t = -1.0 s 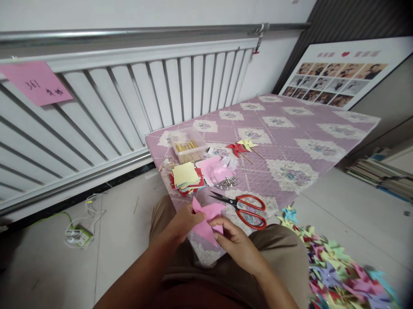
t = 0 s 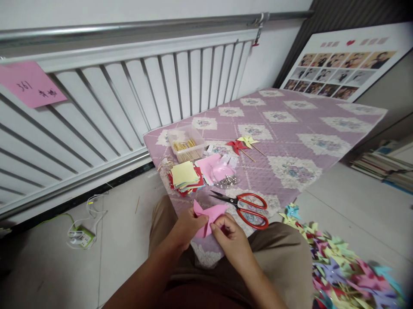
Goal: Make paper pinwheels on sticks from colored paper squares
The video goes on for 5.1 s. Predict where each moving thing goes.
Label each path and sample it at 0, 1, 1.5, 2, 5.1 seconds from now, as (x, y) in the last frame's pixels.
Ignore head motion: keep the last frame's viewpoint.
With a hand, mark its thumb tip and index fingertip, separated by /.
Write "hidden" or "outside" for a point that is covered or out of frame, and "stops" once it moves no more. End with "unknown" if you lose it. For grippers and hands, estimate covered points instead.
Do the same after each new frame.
right hand: (212, 223)/(217, 233) (213, 222)/(219, 233) (221, 214)/(224, 208) (223, 217)/(222, 220) (211, 224)/(204, 218)

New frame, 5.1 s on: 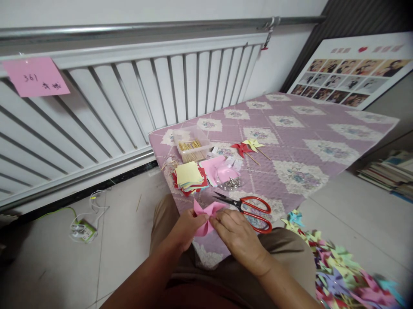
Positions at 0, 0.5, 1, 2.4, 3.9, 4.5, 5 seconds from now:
pink paper pinwheel: (206, 215) (205, 214) (209, 215) hidden hidden (208, 201) (207, 201)
right hand: (216, 225)/(209, 219) (214, 226)/(207, 218) (214, 212)/(217, 215) (239, 184)/(239, 190) (230, 203)/(233, 209) (226, 217)/(224, 220) (229, 215)/(226, 217)

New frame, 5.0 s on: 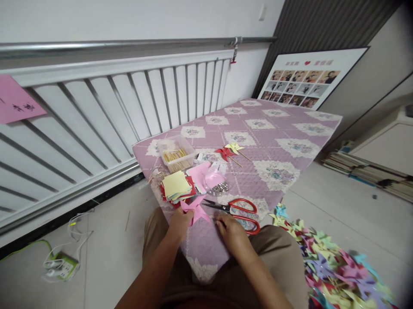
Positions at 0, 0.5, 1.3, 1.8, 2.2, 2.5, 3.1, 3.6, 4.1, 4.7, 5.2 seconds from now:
right hand: (218, 221)/(215, 223) (216, 223)/(213, 226) (216, 222)/(216, 229) (214, 224)/(213, 228) (212, 223)/(210, 227) (213, 222)/(210, 227) (213, 220)/(210, 224) (205, 211)/(206, 217) (198, 213)/(197, 217) stops

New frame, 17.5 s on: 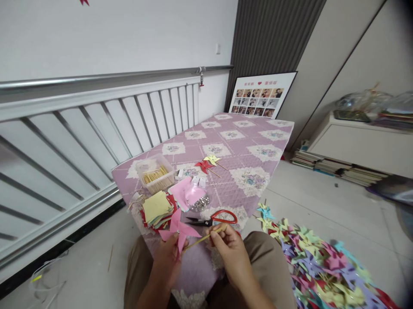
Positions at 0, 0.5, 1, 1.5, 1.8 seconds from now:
pink paper pinwheel: hidden (181, 235) (175, 255) (178, 258) (178, 258)
thin wooden stick: (204, 238) (215, 261) (200, 280) (198, 279) (197, 278)
right hand: (211, 229)/(214, 235) (206, 232)/(205, 239) (180, 255)/(188, 262) stops

